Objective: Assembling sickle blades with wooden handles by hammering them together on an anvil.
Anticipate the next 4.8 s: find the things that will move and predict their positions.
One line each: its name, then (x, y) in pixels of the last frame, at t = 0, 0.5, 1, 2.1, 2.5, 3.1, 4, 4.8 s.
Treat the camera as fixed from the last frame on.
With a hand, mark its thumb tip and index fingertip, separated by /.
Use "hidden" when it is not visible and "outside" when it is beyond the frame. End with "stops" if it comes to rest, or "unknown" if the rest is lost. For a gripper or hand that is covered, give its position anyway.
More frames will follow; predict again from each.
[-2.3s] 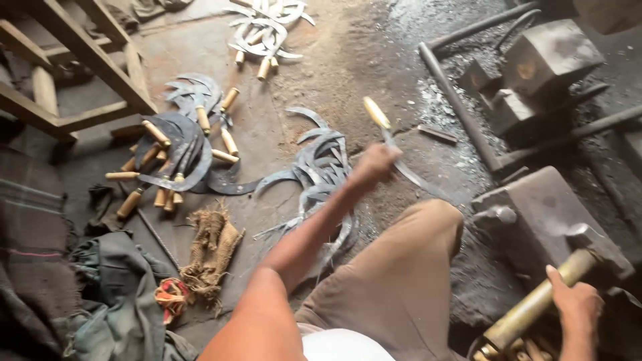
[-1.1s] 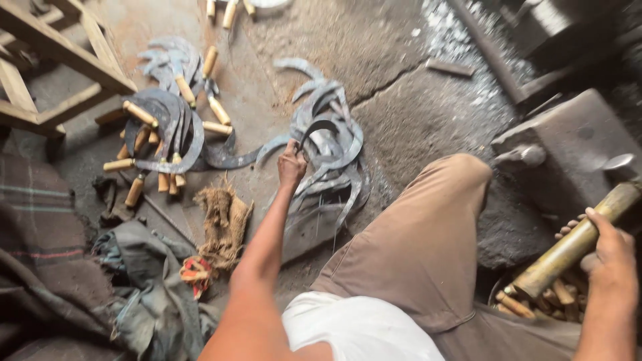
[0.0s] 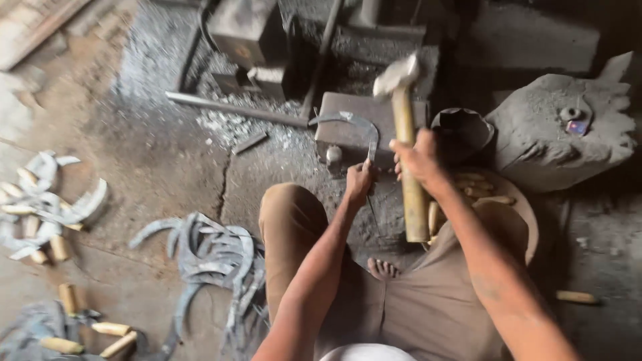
hammer with wooden handle: (404, 130) (377, 144) (389, 148) (384, 115) (386, 129) (397, 125) (405, 156) (405, 156)
curved sickle blade: (367, 127) (364, 121) (368, 122) (398, 161) (391, 166) (375, 126) (347, 97) (338, 148)
left hand: (369, 159)/(378, 171) (371, 155)/(380, 170) (372, 157)/(378, 174) (392, 168)/(389, 188) (390, 166)/(389, 186) (370, 157)/(374, 174) (360, 138)/(360, 138) (338, 159)/(346, 164)
right hand: (392, 143)/(401, 146) (386, 159)/(395, 155) (395, 167)/(402, 158) (393, 136)/(405, 126) (391, 144)/(400, 138) (393, 144)/(406, 136) (365, 144)/(372, 151) (396, 146)/(414, 139)

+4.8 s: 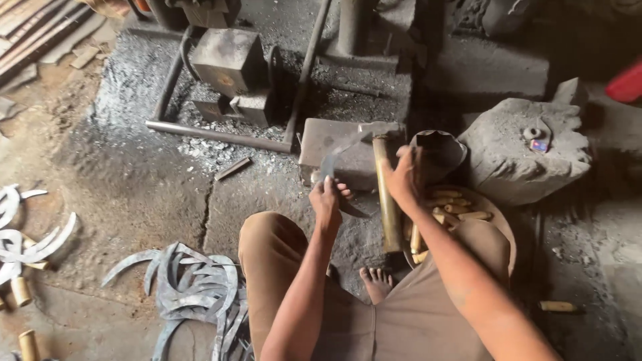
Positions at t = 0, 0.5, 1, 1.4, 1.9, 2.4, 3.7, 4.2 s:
hammer with wooden handle: (384, 180) (377, 169) (390, 104) (363, 119) (369, 166) (382, 180) (386, 165) (384, 161)
curved sickle blade: (328, 165) (323, 168) (327, 169) (328, 163) (322, 157) (289, 135) (303, 197) (309, 201)
left hand: (329, 176)/(336, 180) (329, 178)/(335, 181) (332, 178)/(341, 187) (334, 171)/(340, 180) (327, 163)/(335, 172) (289, 144)/(288, 134) (291, 213)/(289, 218) (297, 220)/(295, 227)
right hand: (383, 160)/(399, 152) (367, 165)/(371, 168) (395, 123)/(412, 125) (382, 140)/(393, 139) (376, 178)/(383, 174) (374, 152)/(377, 168) (364, 152)/(372, 170) (360, 151)/(369, 168)

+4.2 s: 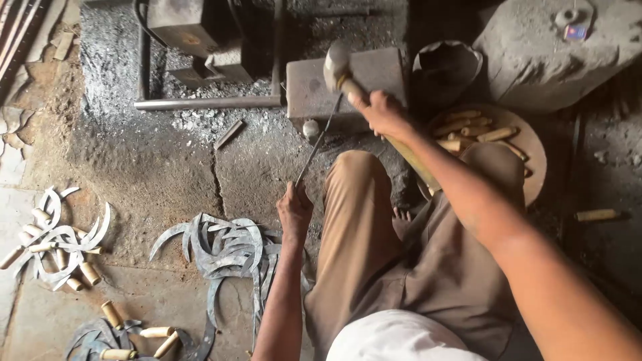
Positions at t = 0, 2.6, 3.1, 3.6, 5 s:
hammer with wooden handle: (369, 110) (385, 139) stops
curved sickle blade: (309, 160) (341, 229) (387, 243) (388, 242) (388, 230)
wooden sickle handle: hidden (551, 142) (560, 121) (550, 129) (483, 128)
left hand: (300, 183)/(300, 190) (320, 287)/(332, 288) (362, 260)/(366, 267) (365, 264)/(365, 261) (365, 257)/(376, 260)
right hand: (351, 95)/(368, 112) (615, 99)/(589, 100) (609, 77)/(594, 92) (625, 73)/(600, 87) (482, 71)/(493, 78)

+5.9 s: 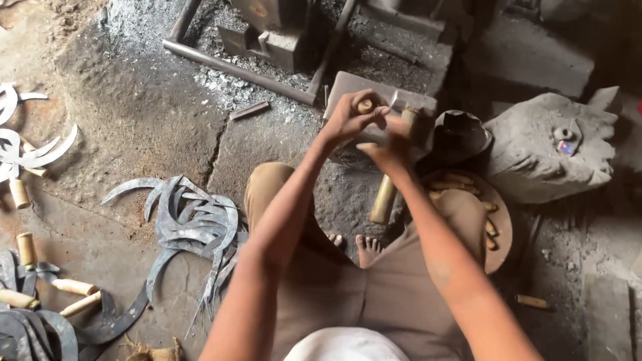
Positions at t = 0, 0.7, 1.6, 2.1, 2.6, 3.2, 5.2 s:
hammer with wooden handle: (395, 160) (410, 153) (440, 62) (422, 94) (408, 140) (408, 165) hidden
curved sickle blade: (386, 105) hidden hidden hidden hidden hidden (390, 166)
wooden sickle handle: (364, 105) (351, 116) (364, 111) (367, 114) (357, 113) (358, 116) (394, 134)
short metal bar: (250, 110) (250, 110) (250, 110) (250, 110) (250, 110) (250, 110) (267, 93)
left hand: (388, 112)/(386, 109) (374, 117)/(352, 127) (384, 111)/(373, 122) (384, 114)/(374, 124) (371, 113)/(365, 120) (379, 117)/(370, 125) (271, 93)/(274, 81)
right hand: (359, 142)/(373, 123) (404, 121)/(400, 132) (431, 61)/(437, 62) (424, 84)/(437, 92) (399, 121)/(406, 121) (397, 148)/(404, 151) unknown

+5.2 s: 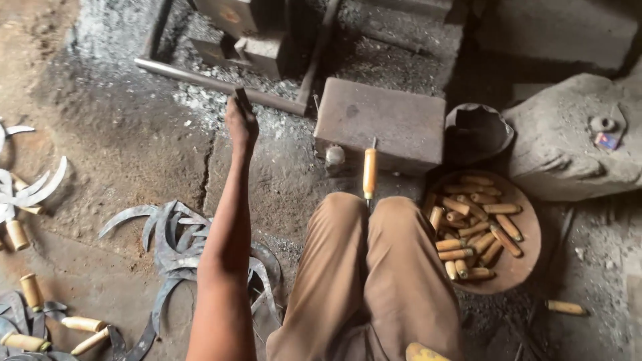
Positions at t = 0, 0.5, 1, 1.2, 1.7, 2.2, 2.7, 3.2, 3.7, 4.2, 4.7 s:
hammer with wooden handle: hidden hidden hidden outside (433, 180) (499, 210) (417, 152) (412, 157) (402, 157) (409, 156) (404, 183)
wooden sickle handle: (370, 171) (370, 171) (370, 171) (370, 171) (370, 171) (378, 168) (374, 158) (375, 149) (373, 149) stops
short metal bar: (243, 103) (389, 114) (385, 120) (385, 115) (377, 114) (261, 123) stops
left hand: (247, 104)/(249, 88) (390, 123)/(391, 113) (390, 125)/(388, 118) (389, 124)/(387, 116) (375, 116)/(375, 110) (357, 153)/(350, 156) (384, 155)/(371, 157) (384, 152)/(375, 154) (387, 151)/(377, 152) (388, 152)/(377, 152) (378, 142)/(367, 149)

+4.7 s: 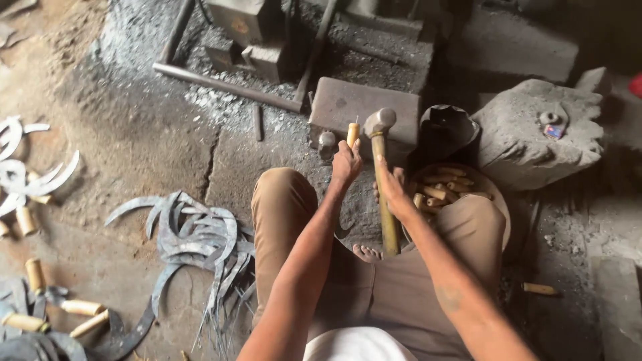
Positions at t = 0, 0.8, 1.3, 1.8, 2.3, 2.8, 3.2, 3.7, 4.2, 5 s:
hammer with wooden handle: (381, 170) (388, 162) (392, 153) (397, 168) (534, 135) (448, 170) (415, 196) (465, 161) (467, 29) (393, 121)
curved sickle blade: hidden (336, 223) (339, 231) (331, 202) (322, 167) (316, 168) (314, 160) (332, 200) (345, 230) (349, 222)
wooden sickle handle: (352, 134) (355, 143) (355, 140) (361, 143) (362, 154) (353, 152) (342, 144) (330, 127) (351, 134) (357, 132)
left hand: (358, 142)/(348, 149) (360, 148)/(353, 159) (356, 143)/(356, 162) (372, 144)/(362, 159) (377, 158)/(374, 153) (373, 151)/(374, 142) (362, 142)/(362, 138) (351, 136)/(342, 141) (357, 146)/(360, 161) (361, 142)/(365, 162)
right hand: (381, 157)/(377, 177) (383, 145)/(382, 169) (388, 150)/(385, 164) (399, 153)/(395, 167) (532, 151)/(496, 150) (442, 155)/(431, 176) (407, 170)/(403, 190) (475, 143)/(451, 161) (508, 25)/(486, 49) (381, 107)/(389, 106)

